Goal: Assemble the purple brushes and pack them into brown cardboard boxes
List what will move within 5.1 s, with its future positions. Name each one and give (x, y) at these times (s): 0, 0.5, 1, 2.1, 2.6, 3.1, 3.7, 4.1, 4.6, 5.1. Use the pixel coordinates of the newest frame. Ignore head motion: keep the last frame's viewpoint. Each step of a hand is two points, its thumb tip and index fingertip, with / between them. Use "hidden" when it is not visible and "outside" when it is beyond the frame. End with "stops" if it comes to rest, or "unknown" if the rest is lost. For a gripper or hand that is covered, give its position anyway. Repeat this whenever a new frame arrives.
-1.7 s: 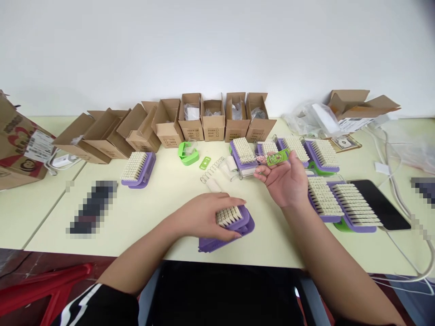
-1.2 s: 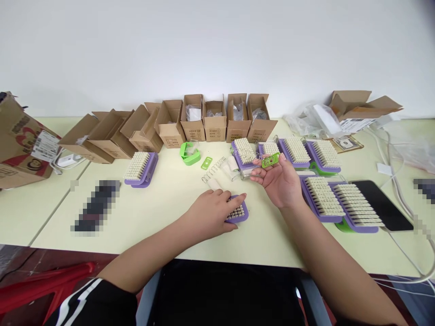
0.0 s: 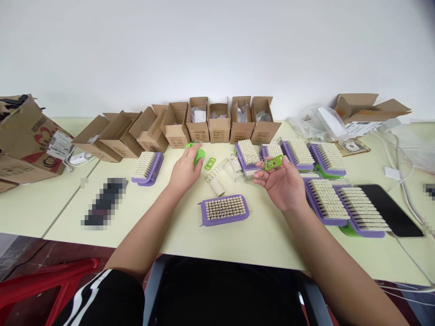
purple brush with cream bristles: (224, 209) (224, 209) (224, 209) (224, 209) (224, 209) (224, 209) (224, 209) (223, 210) (230, 190) (237, 178)
metal spring with green plate: (271, 164) (259, 166) (244, 177) (242, 177) (245, 175) (278, 196) (275, 205) (289, 207) stops
green plastic end cap: (199, 156) (195, 159) hidden (205, 165) (207, 166) (198, 172) hidden hidden hidden hidden
small cream roller: (217, 187) (217, 187) (217, 187) (217, 187) (217, 187) (217, 187) (219, 186) (216, 168) (210, 159) (212, 162)
left hand: (201, 159)/(201, 147) (197, 151)/(200, 154) unknown
right hand: (283, 156)/(270, 162) (261, 172)/(262, 165) (242, 189)/(249, 174) (240, 188)/(246, 174) (244, 182)/(250, 173) (278, 210)/(287, 195) (270, 217)/(284, 196) (232, 222)/(226, 196) (227, 204)/(227, 180) (234, 186)/(236, 166)

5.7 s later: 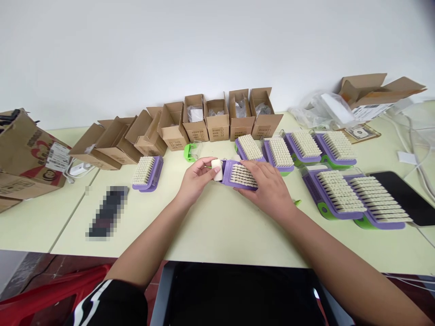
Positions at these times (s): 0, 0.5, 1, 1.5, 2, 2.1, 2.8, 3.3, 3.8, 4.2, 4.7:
purple brush with cream bristles: (242, 176) (242, 176) (242, 176) (242, 177) (242, 177) (242, 176) (245, 177) (241, 182) (248, 170) (244, 179) (233, 185)
left hand: (220, 169)/(217, 161) (221, 169)/(220, 160) (225, 173)/(224, 165) (225, 175)/(226, 170) (225, 176)/(227, 174) (224, 176)/(227, 173) (222, 183)/(225, 155) (219, 178)/(218, 158) (222, 181)/(218, 155) (232, 197)/(226, 157) (233, 205)/(230, 161)
right hand: (237, 185)/(239, 163) (238, 185)/(240, 164) (241, 183)/(240, 165) (242, 184)/(240, 166) (243, 184)/(239, 165) (243, 184)/(240, 165) (239, 186)/(242, 163) (235, 195)/(241, 164) (263, 168)/(266, 145) (254, 178)/(258, 149) (245, 205)/(255, 156)

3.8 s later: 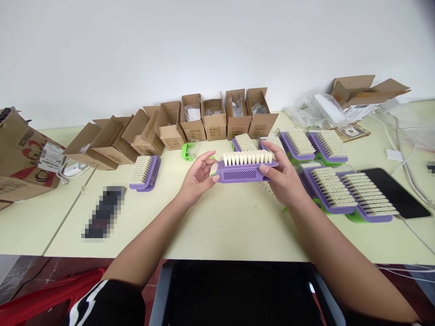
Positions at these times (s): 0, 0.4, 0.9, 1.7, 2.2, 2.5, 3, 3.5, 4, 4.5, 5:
purple brush with cream bristles: (245, 168) (242, 176) (231, 182) (231, 194) (240, 194) (245, 193) (245, 193) (236, 199) (233, 205) (224, 207) (224, 207)
metal spring with green plate: (272, 193) (272, 193) (272, 193) (282, 202) (293, 195) (278, 175) (259, 169) (262, 170) (257, 172) (256, 174) (247, 181)
green plastic end cap: hidden (193, 176) (193, 176) (193, 176) (193, 176) (193, 176) (193, 176) (193, 176) (193, 176) (196, 171) (189, 164)
small cream roller: (215, 170) hidden hidden hidden hidden hidden hidden hidden hidden (198, 206) (198, 206)
left hand: (219, 178)/(216, 153) (229, 194)/(224, 155) (231, 202)/(228, 159) (239, 217)/(233, 178) (242, 222)/(237, 175) (243, 215)/(239, 174) (242, 217)/(240, 172) (242, 221)/(247, 187) (247, 214)/(244, 184) (201, 172)/(197, 175) (194, 153)/(192, 159)
right hand: (259, 165)/(262, 143) (251, 175)/(255, 147) (243, 202)/(252, 154) (277, 209)/(287, 187) (294, 205)/(306, 183) (280, 174)/(284, 155) (266, 164)/(265, 154) (269, 162)/(266, 154) (262, 167)/(259, 161) (260, 168)/(257, 167) (256, 171)/(248, 171)

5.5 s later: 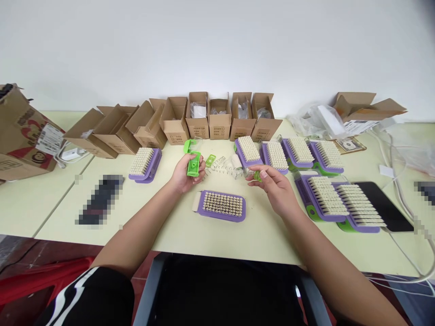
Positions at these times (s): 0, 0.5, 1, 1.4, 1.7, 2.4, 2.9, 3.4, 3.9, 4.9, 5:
green plastic end cap: (194, 165) (194, 157) (207, 162) (207, 165) (207, 165) (209, 166) (209, 166) (209, 166) (209, 166) (220, 170) (222, 170)
left hand: (198, 156)/(199, 162) (193, 150)/(199, 149) (206, 156)/(207, 154) (207, 159)/(211, 155) (207, 160)/(211, 156) (209, 160)/(213, 157) (208, 160)/(213, 156) (208, 160)/(213, 156) (209, 160)/(213, 156) (222, 168)/(225, 160) (225, 170)/(227, 161)
right hand: (260, 172)/(252, 171) (257, 174)/(250, 170) (264, 172)/(258, 168) (249, 185)/(251, 177) (244, 187)/(246, 179) (243, 188)/(244, 180) (243, 188)/(245, 181) (244, 187)/(245, 179) (244, 187)/(246, 179) (239, 194)/(246, 168) (239, 196)/(249, 166)

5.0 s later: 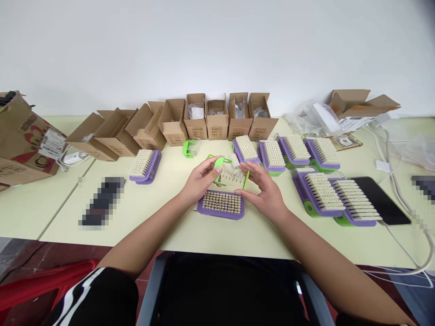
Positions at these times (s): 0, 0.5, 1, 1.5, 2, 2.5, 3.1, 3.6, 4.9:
metal spring with green plate: (240, 178) (244, 179) (243, 182) (242, 181) (241, 181) (245, 177) (283, 220) (281, 221) (250, 205)
green plastic end cap: (220, 168) (226, 170) (226, 171) (222, 171) (224, 174) (218, 167) (275, 186) (279, 191) (272, 187)
left hand: (223, 168)/(225, 160) (229, 169)/(229, 161) (232, 171)/(229, 161) (226, 171)/(226, 160) (229, 175)/(229, 163) (221, 166)/(221, 156) (275, 188)/(272, 184) (274, 192)/(271, 187) (210, 216)/(214, 191)
right hand: (237, 193)/(246, 164) (238, 194)/(248, 164) (237, 195)/(246, 166) (237, 194)/(244, 166) (234, 194)/(240, 167) (240, 190)/(247, 161) (274, 228)/(286, 206) (272, 231)/(282, 209) (269, 197)/(259, 188)

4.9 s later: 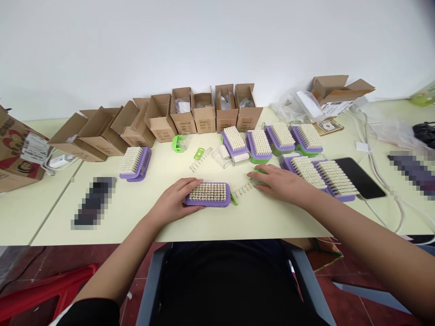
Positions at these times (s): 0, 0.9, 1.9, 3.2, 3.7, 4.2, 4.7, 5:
purple brush with cream bristles: (207, 194) (205, 190) (201, 188) (204, 190) stops
metal spring with green plate: (240, 193) (236, 191) (230, 191) (232, 193) (232, 192) (231, 190) hidden hidden
green plastic end cap: (260, 174) (262, 193) (248, 193) (247, 194) (243, 193) (240, 193) (233, 191) (230, 192)
right hand: (257, 184)/(248, 177) (255, 193)/(246, 185) (244, 195)/(236, 189) (241, 197)/(233, 192) (238, 209)/(234, 179) (241, 204)/(227, 178) (229, 203)/(222, 176) (225, 205)/(218, 175)

